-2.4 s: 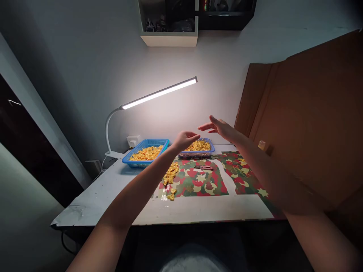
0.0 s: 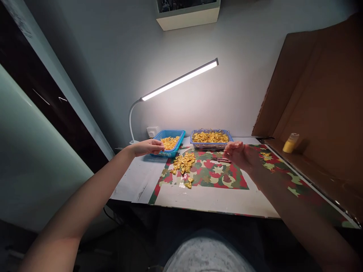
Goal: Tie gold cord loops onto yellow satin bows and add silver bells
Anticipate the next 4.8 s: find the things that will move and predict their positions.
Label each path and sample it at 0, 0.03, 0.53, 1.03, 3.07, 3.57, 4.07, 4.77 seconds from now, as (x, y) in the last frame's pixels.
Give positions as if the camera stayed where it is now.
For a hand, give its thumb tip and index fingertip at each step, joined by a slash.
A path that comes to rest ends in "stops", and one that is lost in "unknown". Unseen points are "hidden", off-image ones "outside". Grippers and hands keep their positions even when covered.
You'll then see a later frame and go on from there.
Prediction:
left hand: (166, 151)/(160, 152) (166, 152)/(160, 153) (162, 155)/(160, 158) (159, 161)/(160, 161) (191, 139)/(193, 137) (197, 155)/(198, 154) (182, 162)/(182, 160) (174, 163)/(174, 160)
right hand: (242, 141)/(232, 151) (240, 142)/(233, 151) (238, 146)/(237, 142) unknown

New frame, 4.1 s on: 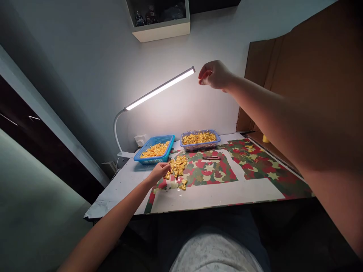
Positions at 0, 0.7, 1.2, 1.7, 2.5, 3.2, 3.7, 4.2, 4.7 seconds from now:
left hand: (174, 166)/(175, 164) (167, 167)/(166, 165) (165, 173)/(164, 170) (163, 171)/(161, 168) (181, 129)/(177, 120) (191, 182)/(189, 184) (182, 121)/(186, 121) (198, 156)/(201, 156) (192, 177)/(192, 183)
right hand: (200, 85)/(199, 82) (205, 100)/(199, 100) (193, 92)/(187, 93) (200, 77)/(197, 80) (189, 92)/(186, 94) (199, 96)/(194, 98) (192, 96)/(188, 99) (203, 91)/(198, 92) (209, 84)/(206, 87)

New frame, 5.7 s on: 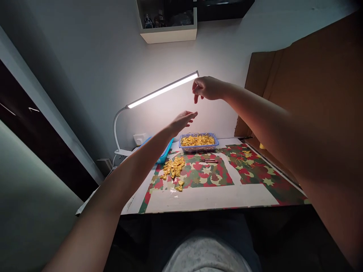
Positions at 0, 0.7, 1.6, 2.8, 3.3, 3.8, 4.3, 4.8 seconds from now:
thin yellow thread: hidden hidden hidden (187, 165) (189, 177) (189, 178) (189, 178) (188, 174)
left hand: (198, 112)/(196, 116) (190, 124)/(182, 138) (140, 258)/(139, 257) (187, 165)/(186, 173) (188, 175)/(190, 180) (188, 177)/(190, 179) (187, 177)/(190, 180) (188, 175)/(190, 174)
right hand: (194, 94)/(192, 96) (193, 106)/(197, 109) (191, 140)/(195, 144) (193, 158)/(194, 160) (197, 171)/(199, 166) (196, 171)/(197, 166) (196, 174)/(196, 168) (193, 176)/(198, 179)

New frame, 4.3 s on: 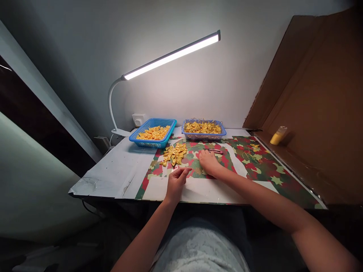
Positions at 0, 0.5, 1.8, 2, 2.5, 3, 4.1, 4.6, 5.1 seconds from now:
thin yellow thread: (191, 168) (191, 164) (200, 175) (202, 179) (202, 187) (210, 194) (209, 185) (201, 201) (202, 203)
sewing needle: hidden (195, 166) (202, 173) (203, 176) (204, 184) hidden (212, 183) stops
left hand: (190, 168)/(192, 170) (190, 165)/(192, 164) (199, 172)/(200, 176) (203, 178)/(203, 185) (199, 185)/(200, 192) (215, 194)/(213, 197) (209, 184)/(210, 188) (208, 188)/(207, 192) (208, 188)/(210, 195)
right hand: (198, 163)/(198, 157) (196, 166)/(201, 171) (201, 173)/(200, 173) (203, 180)/(202, 179) (203, 184)/(204, 187) (208, 185)/(211, 193) (215, 182)/(209, 184) (213, 186)/(212, 190) (214, 187)/(212, 194)

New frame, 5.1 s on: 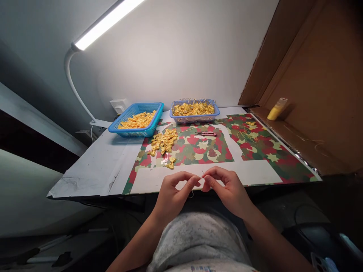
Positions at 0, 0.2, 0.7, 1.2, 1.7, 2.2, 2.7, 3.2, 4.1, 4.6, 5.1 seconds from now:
thin yellow thread: (192, 194) (189, 194) (199, 182) (198, 182) (190, 194) (189, 194) (189, 194) (190, 194) (198, 187) (186, 189) (200, 179)
sewing needle: (202, 174) (202, 174) (200, 181) (200, 181) (200, 181) (200, 182) (200, 182) (200, 182) (199, 184) (199, 181) (202, 177)
left hand: (198, 177)/(201, 184) (197, 179)/(198, 182) (199, 181)/(199, 186) (198, 180)/(200, 186) (198, 180)/(200, 188) (198, 180)/(200, 186) (198, 180)/(200, 187) (198, 181)/(201, 186) (202, 188)/(201, 201) (203, 189)/(203, 189) (203, 177)/(199, 186)
right hand: (204, 176)/(203, 183) (204, 177)/(202, 185) (202, 181)/(200, 190) (201, 182)/(199, 190) (201, 181)/(200, 192) (202, 181)/(201, 192) (201, 181)/(199, 192) (200, 182)/(199, 192) (200, 184)/(201, 191) (202, 179)/(204, 187) (203, 175)/(205, 184)

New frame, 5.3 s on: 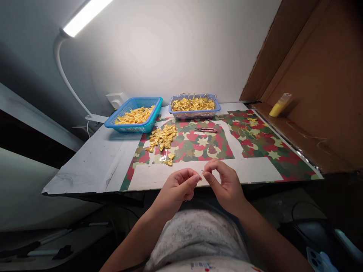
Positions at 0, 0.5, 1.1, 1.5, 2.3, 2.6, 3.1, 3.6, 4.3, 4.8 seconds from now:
thin yellow thread: (200, 176) (193, 190) (194, 190) (194, 188) (190, 186) (188, 190) (190, 186) (186, 198) (196, 178) (198, 178)
sewing needle: (203, 172) hidden hidden hidden hidden hidden hidden hidden (197, 177) (202, 174)
left hand: (203, 174)/(198, 184) (208, 208)/(198, 155) (196, 214)/(197, 153) (191, 211)/(201, 154) (190, 208)/(198, 156) (188, 206)/(197, 156) (188, 200)/(197, 158) (190, 183)/(194, 155) (198, 177)/(193, 184) (196, 174)/(193, 184)
right hand: (205, 172)/(207, 178) (197, 186)/(197, 192) (198, 187)/(196, 194) (199, 186)/(197, 193) (193, 185)/(191, 192) (191, 189)/(189, 193) (193, 183)/(191, 188) (191, 186)/(189, 191) (197, 178)/(196, 181) (205, 174)/(204, 179)

